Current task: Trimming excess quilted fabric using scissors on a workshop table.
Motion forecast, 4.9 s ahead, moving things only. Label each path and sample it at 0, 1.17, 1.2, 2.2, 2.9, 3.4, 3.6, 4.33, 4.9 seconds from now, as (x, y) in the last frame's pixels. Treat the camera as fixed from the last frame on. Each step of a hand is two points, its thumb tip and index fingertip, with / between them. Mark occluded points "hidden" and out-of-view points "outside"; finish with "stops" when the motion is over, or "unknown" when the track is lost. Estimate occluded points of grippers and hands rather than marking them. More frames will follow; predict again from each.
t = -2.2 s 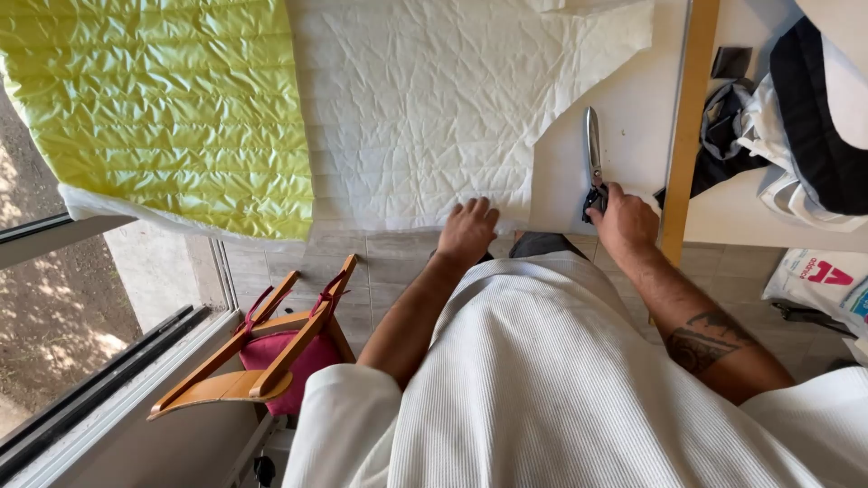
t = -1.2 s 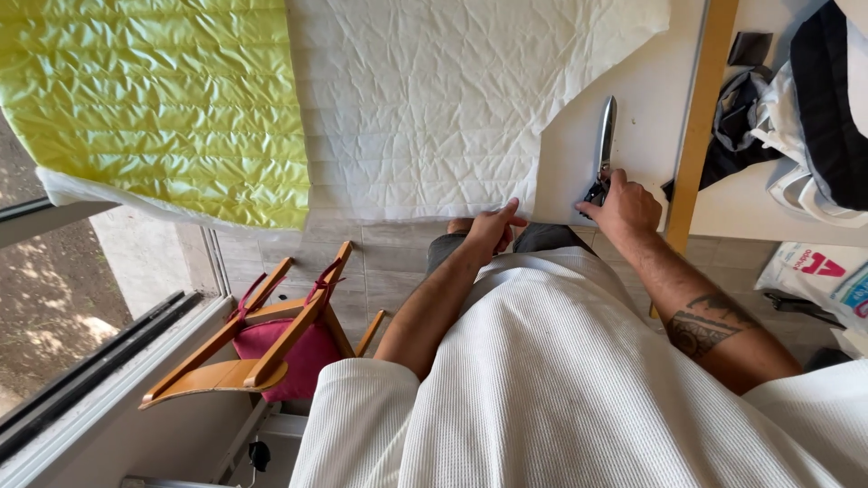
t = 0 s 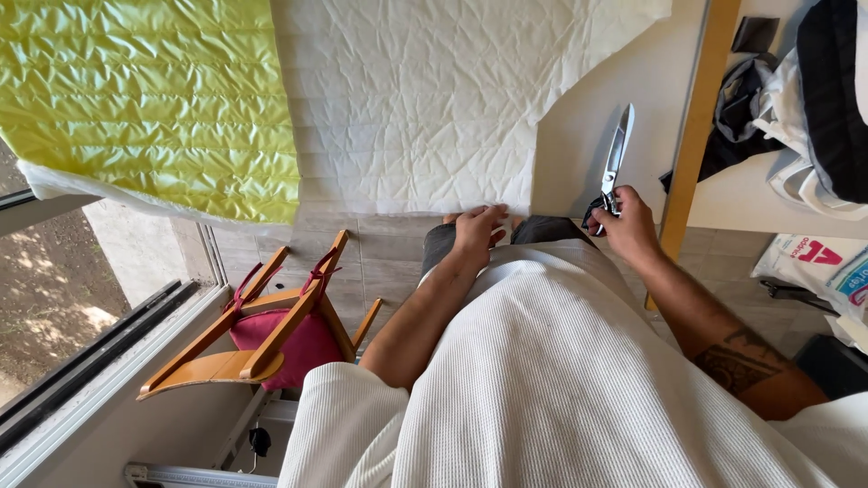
metal tailor's scissors: (612, 174) (587, 193) (592, 195) (553, 204) (550, 203) (550, 209) (551, 208) (520, 205) (512, 213)
yellow and white quilted fabric: (325, 106) (412, 135) (414, 137) (480, 116) (484, 124) (483, 126) (481, 130) (480, 131) (472, 136)
left hand: (505, 207)/(500, 214) (515, 210)/(508, 211) (515, 210)/(509, 211) (522, 201)/(514, 201) (523, 202)/(515, 202) (525, 203)/(515, 203) (524, 205)/(514, 204) (524, 209)/(515, 210) (463, 201)/(463, 210)
right hand: (596, 212)/(603, 200) (615, 245)/(595, 210) (619, 246)/(602, 212) (583, 228)/(578, 218) (580, 226)/(578, 217) (581, 228)/(580, 222) (583, 227)/(582, 221) (550, 226)/(553, 218) (546, 229)/(552, 230)

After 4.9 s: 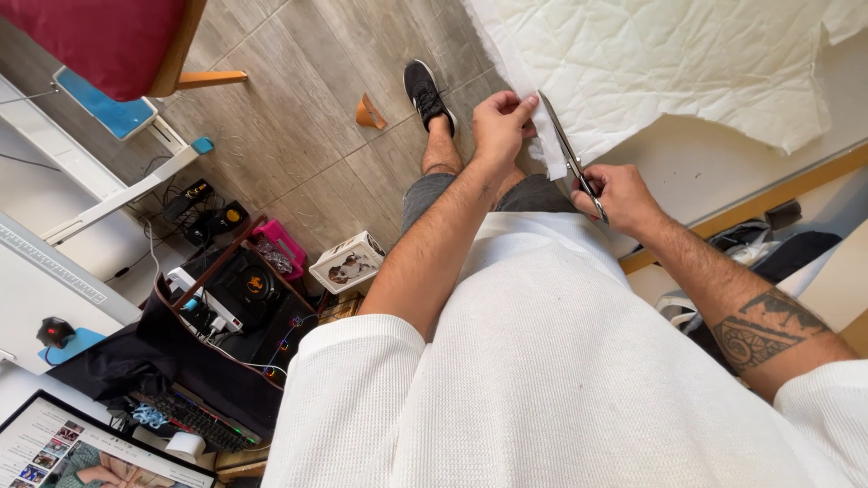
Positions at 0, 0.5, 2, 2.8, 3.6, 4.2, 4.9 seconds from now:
metal tailor's scissors: (570, 155) (566, 143) (550, 119) (539, 93) (519, 56) (508, 55) (487, 26)
yellow and white quilted fabric: (624, 54) (621, 51) (626, 36) (627, 40) (630, 28) (626, 15) outside
narrow white fabric strip: (547, 142) (544, 138) (536, 131) (528, 117) (525, 113) (481, 52) (487, 51)
left hand: (536, 96)/(527, 104) (535, 98)/(530, 102) (535, 107)/(529, 111) (540, 122)/(534, 123) (541, 129)/(532, 141) (481, 13)/(456, 9) (486, 35)/(477, 29)
right hand: (578, 195)/(580, 201) (569, 186)/(572, 182) (554, 160)/(557, 157) (541, 133)/(549, 134) (535, 102)/(533, 103) (527, 103)/(523, 106) (509, 75)/(511, 82)

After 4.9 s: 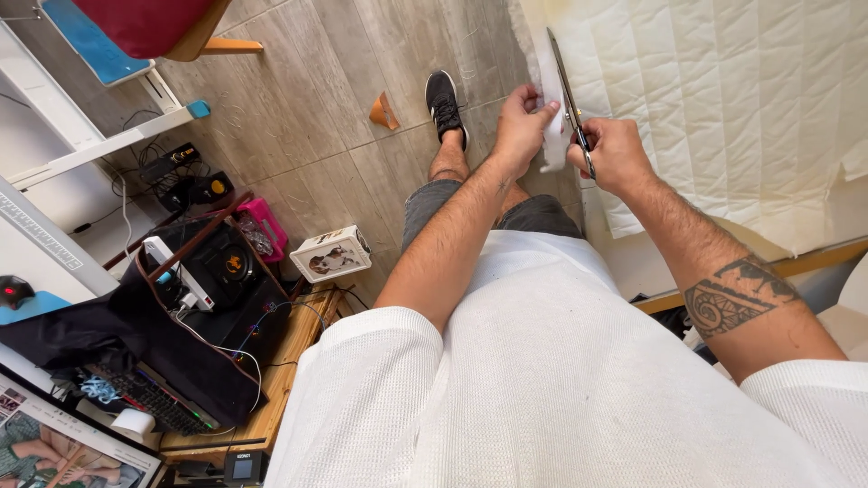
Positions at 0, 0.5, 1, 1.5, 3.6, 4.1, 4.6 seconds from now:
metal tailor's scissors: (571, 106) (581, 77) (570, 61) (634, 178) hidden (695, 316) (665, 258)
yellow and white quilted fabric: (692, 88) (678, 44) outside outside outside outside outside
narrow white fabric strip: (552, 115) (540, 99) (529, 100) (460, 94) hidden hidden hidden
left hand: (556, 102)/(547, 94) (544, 106)/(549, 102) (534, 102)/(534, 108) (441, 106)/(440, 94) (575, 211)/(587, 197) (603, 205)/(614, 207) (629, 218)/(643, 216)
right hand: (580, 153)/(581, 160) (602, 114)/(601, 114) (593, 89)/(610, 94) (621, 215)/(621, 213) unknown

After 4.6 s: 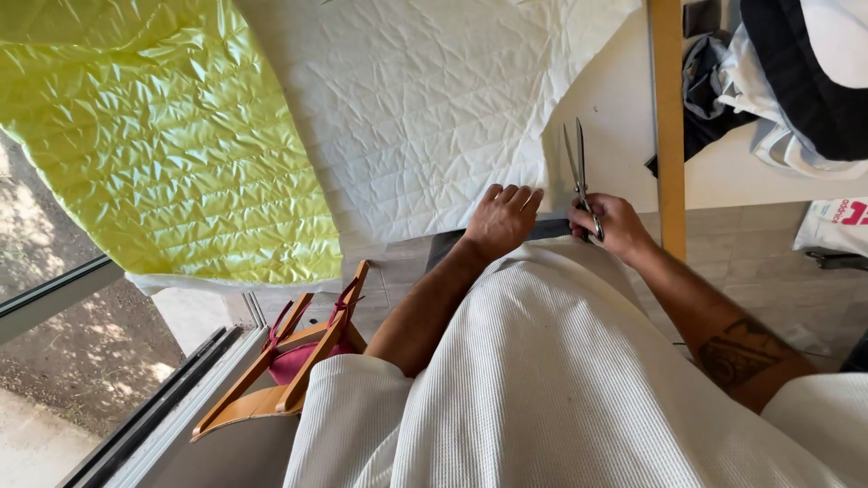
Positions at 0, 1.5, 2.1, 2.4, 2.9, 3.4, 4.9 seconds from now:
metal tailor's scissors: (580, 187) (598, 240) (590, 241) (567, 239) (562, 226) (562, 226) (556, 204)
yellow and white quilted fabric: (339, 129) (356, 155) (355, 163) (357, 170) (357, 174) (357, 181) (354, 185)
left hand: (529, 215)/(533, 201) (537, 208)/(545, 205) (542, 201)/(535, 217) (546, 204)/(541, 220) (546, 203)/(540, 222) (547, 204)/(544, 224) (548, 207)/(541, 231)
right hand: (569, 216)/(570, 209) (580, 269)/(585, 253) (578, 273)/(582, 260) (559, 271)/(563, 261) (550, 260)/(552, 253) (554, 258)/(557, 253) (545, 235)/(555, 241)

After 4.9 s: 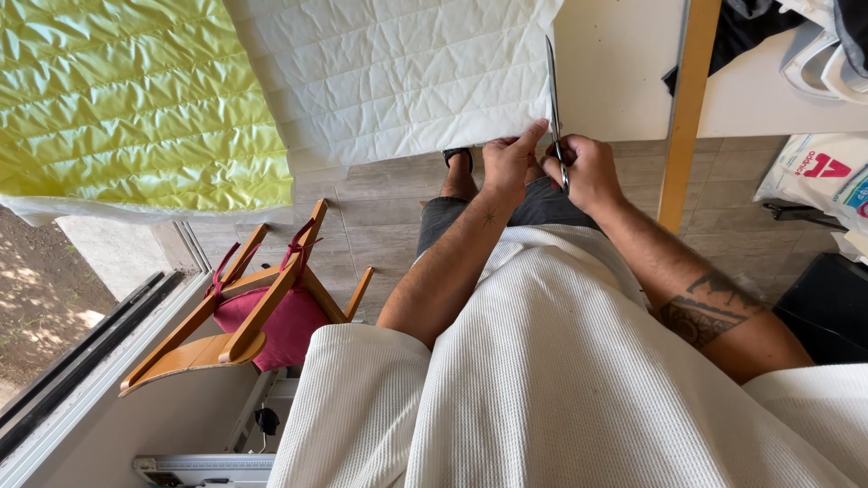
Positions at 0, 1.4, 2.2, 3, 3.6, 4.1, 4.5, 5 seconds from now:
metal tailor's scissors: (556, 119) (554, 81) (551, 36) outside outside outside outside outside
yellow and white quilted fabric: (298, 81) (296, 85) (293, 83) (293, 73) (263, 25) (259, 14) stops
left hand: (546, 122)/(535, 153) (530, 121)/(515, 157) (531, 126)/(508, 154) (531, 127)/(503, 153) (528, 131)/(503, 151) (533, 127)/(518, 155) (528, 135)/(507, 151) (528, 134)/(500, 158)
right hand: (539, 158)/(550, 166) (539, 122)/(547, 133) (533, 66)/(561, 81) (532, 18)/(561, 32) outside outside outside outside

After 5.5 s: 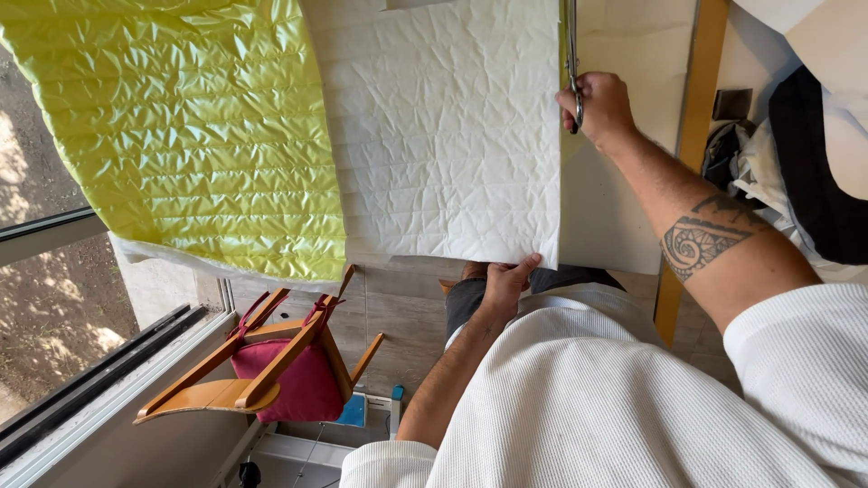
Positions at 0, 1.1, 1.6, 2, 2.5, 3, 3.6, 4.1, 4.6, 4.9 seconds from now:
metal tailor's scissors: (574, 65) (612, 83) (808, 62) (697, 157) (598, 240) (565, 208) (554, 209) (550, 220) (564, 211) (599, 227)
yellow and white quilted fabric: (346, 136) (345, 135) (345, 135) (345, 135) (345, 135) (345, 135) (337, 119) (332, 127) (327, 126) (330, 133)
white and yellow fabric offcut: (631, 47) (647, 71) (757, 87) (756, 113) (755, 137) stops
left hand: (539, 256)/(519, 272) (527, 270)/(531, 273) (453, 320)/(451, 319) (446, 323)/(443, 317) (436, 301)/(440, 289) (414, 259)/(418, 221) (369, 226)/(323, 191) (364, 224)/(320, 186) (357, 225)/(305, 193) (378, 232)/(367, 204)
right hand: (562, 101)/(569, 113) (588, 118)/(621, 106) (777, 107)/(801, 74) unknown

